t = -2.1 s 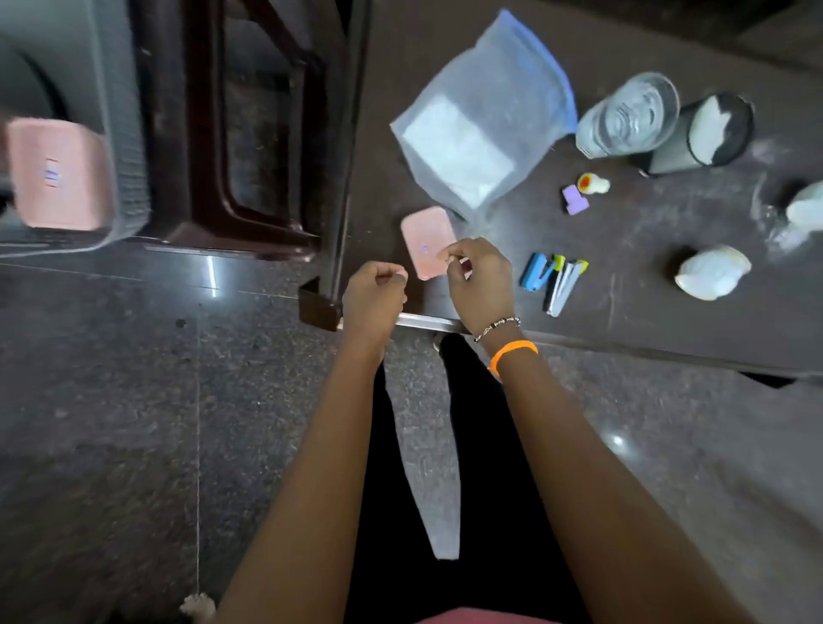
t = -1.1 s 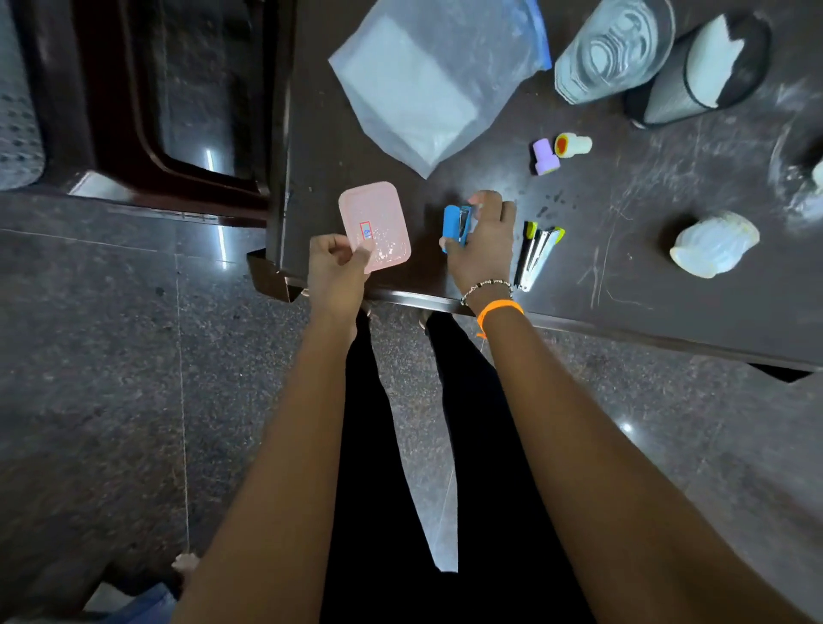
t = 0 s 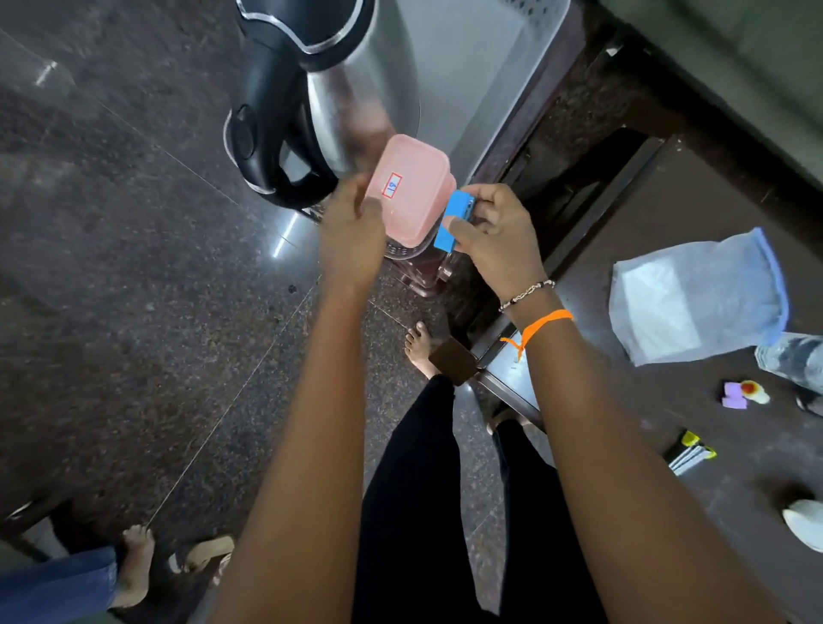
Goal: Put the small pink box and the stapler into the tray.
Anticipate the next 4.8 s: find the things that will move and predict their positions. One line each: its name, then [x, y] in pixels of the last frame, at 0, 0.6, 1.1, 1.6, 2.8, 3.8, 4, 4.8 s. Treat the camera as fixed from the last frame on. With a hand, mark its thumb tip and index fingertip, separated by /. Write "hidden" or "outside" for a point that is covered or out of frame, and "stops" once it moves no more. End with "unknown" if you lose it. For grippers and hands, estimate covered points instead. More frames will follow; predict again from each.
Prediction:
small pink box: [409, 189] [429, 189] [468, 93] [441, 132] [451, 133] stops
small blue stapler: [454, 221] [472, 199] [537, 69] [472, 92] [479, 98] stops
small purple stamp: [733, 395] [733, 395] [733, 395] [733, 395] [733, 395] [746, 403] [733, 412] [661, 352]
small white stamp: [755, 391] [755, 391] [755, 391] [755, 391] [755, 391] [761, 392] [755, 400] [692, 350]
left hand: [373, 204]/[379, 182] [388, 186]/[393, 163] [414, 210]/[409, 157] [413, 221]/[401, 155] [553, 292]/[565, 277] [728, 426]/[746, 395] [723, 426]/[735, 400] [668, 356]/[688, 344]
right hand: [445, 222]/[459, 199] [465, 193]/[456, 164] [511, 82]/[509, 65] [481, 98]/[474, 84] [619, 288]/[605, 287] [749, 412]/[748, 385] [746, 423]/[745, 397] [685, 349]/[688, 336]

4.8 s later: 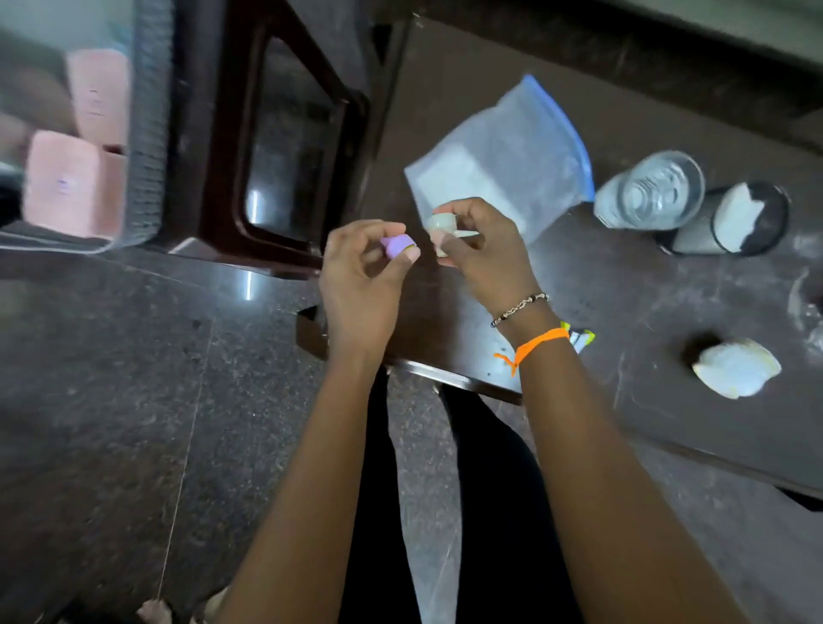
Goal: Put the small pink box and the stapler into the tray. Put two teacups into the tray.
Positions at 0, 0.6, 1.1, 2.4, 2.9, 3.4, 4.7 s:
small purple stamp: [399, 246] [39, 51] hidden hidden hidden hidden [23, 8]
small white stamp: [442, 232] [94, 29] outside hidden hidden hidden [112, 15]
silver stapler with yellow tips: [580, 338] [580, 338] [580, 338] [580, 338] [578, 345] [608, 343] [263, 266]
white teacup with gold trim: [736, 368] [736, 368] [736, 368] [736, 368] [731, 364] [685, 354] [369, 221]
left hand: [411, 248]/[407, 226] [38, 56]/[29, 28] [42, 4]/outside [528, 351]/[549, 358] [584, 367]/[550, 338] [612, 358]/[584, 333] [295, 288]/[286, 269]
right hand: [440, 234]/[432, 218] [94, 31]/[86, 9] outside [604, 356]/[595, 353] [746, 390]/[758, 389] [692, 363]/[731, 359] [401, 229]/[404, 221]

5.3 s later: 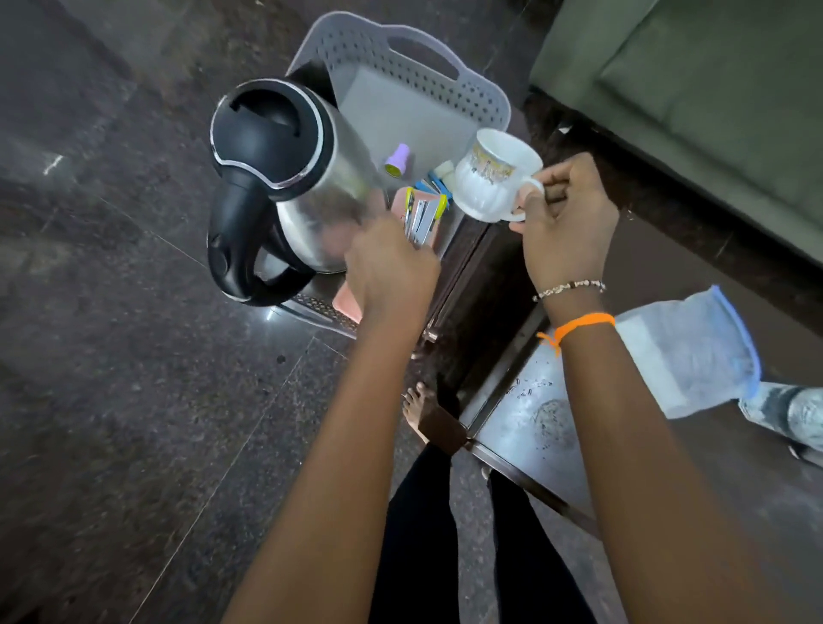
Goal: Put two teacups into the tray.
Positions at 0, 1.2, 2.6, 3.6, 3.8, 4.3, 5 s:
silver stapler with yellow tips: [422, 219] [433, 194] hidden hidden hidden hidden [425, 211]
white teacup with gold trim: [494, 176] [433, 112] hidden hidden hidden hidden [436, 116]
white teacup with gold trim: outside outside outside outside outside outside [661, 347]
left hand: [415, 248]/[401, 238] [413, 209]/[405, 194] outside outside outside outside [569, 342]/[598, 336]
right hand: [532, 189]/[535, 189] [460, 139]/[465, 130] outside outside outside outside [675, 367]/[703, 373]

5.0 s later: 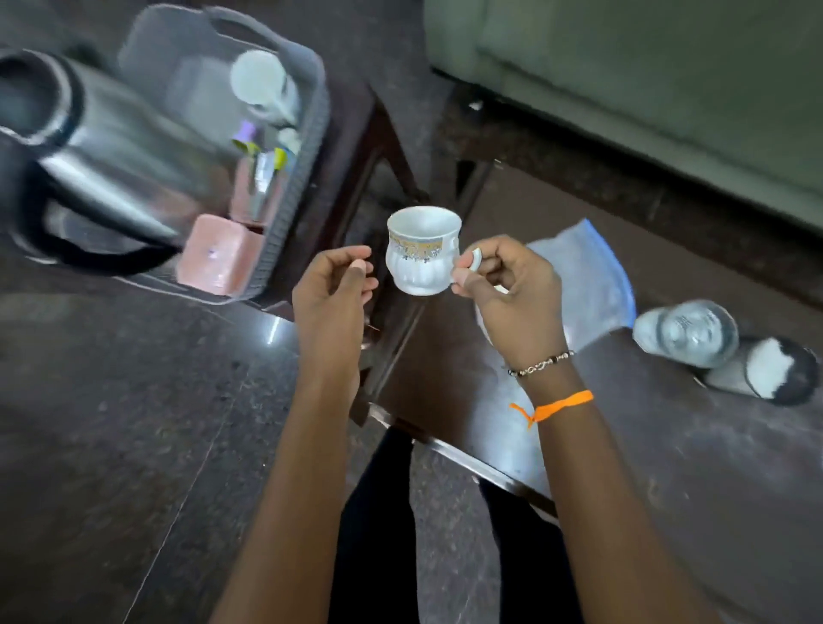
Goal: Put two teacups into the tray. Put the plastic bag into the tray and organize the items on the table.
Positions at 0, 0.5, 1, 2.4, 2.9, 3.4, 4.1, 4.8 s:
white teacup with gold trim: [423, 251] [218, 93] [188, 81] [216, 110] [216, 110] [216, 110] [216, 110] hidden
clear plastic zip bag: [576, 286] [576, 286] [576, 286] [551, 292] [476, 328] [419, 325] [320, 160] [245, 92]
left hand: [356, 264]/[370, 251] [212, 166]/[215, 157] [213, 180]/[223, 146] [449, 318]/[465, 317] [430, 305]/[386, 290] [369, 333]/[365, 302] [184, 152]/[180, 147] [228, 156]/[232, 141]
right hand: [461, 276]/[464, 270] [255, 118]/[244, 103] [213, 107]/[217, 104] [554, 327]/[565, 342] [514, 345]/[533, 309] [461, 329]/[459, 305] [346, 159]/[353, 125] [263, 99]/[251, 49]

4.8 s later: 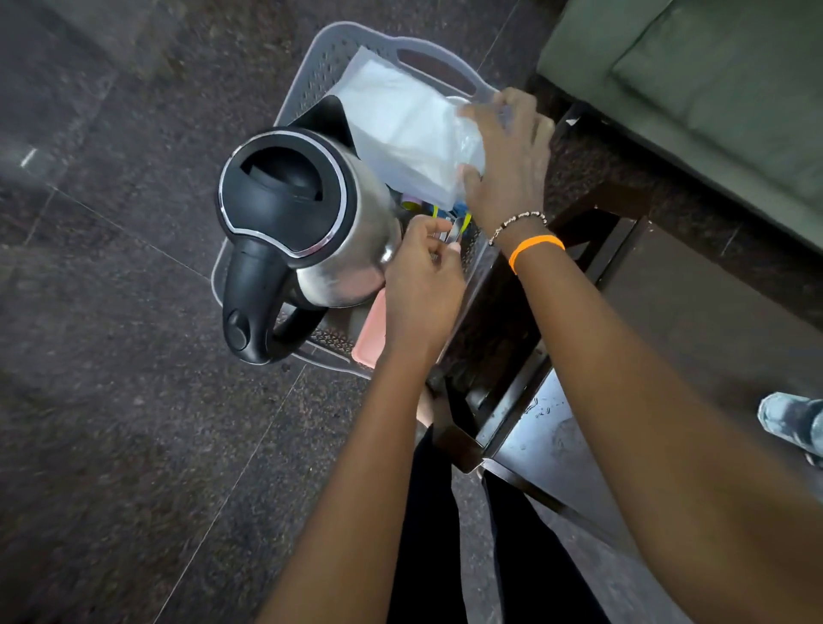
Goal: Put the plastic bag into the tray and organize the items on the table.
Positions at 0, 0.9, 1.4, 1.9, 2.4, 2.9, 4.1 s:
clear drinking glass: [792, 419] [792, 419] [792, 419] [792, 419] [792, 419] [797, 409] [766, 452]
black mesh holder with tissue: outside outside outside outside outside outside [819, 490]
left hand: [449, 242]/[452, 224] [436, 250]/[447, 226] [513, 288]/[531, 272] [701, 461]/[729, 459] outside outside outside/[822, 450]
right hand: [472, 166]/[467, 106] [453, 173]/[413, 152] [572, 277]/[553, 276] [768, 486]/[751, 476] outside outside outside

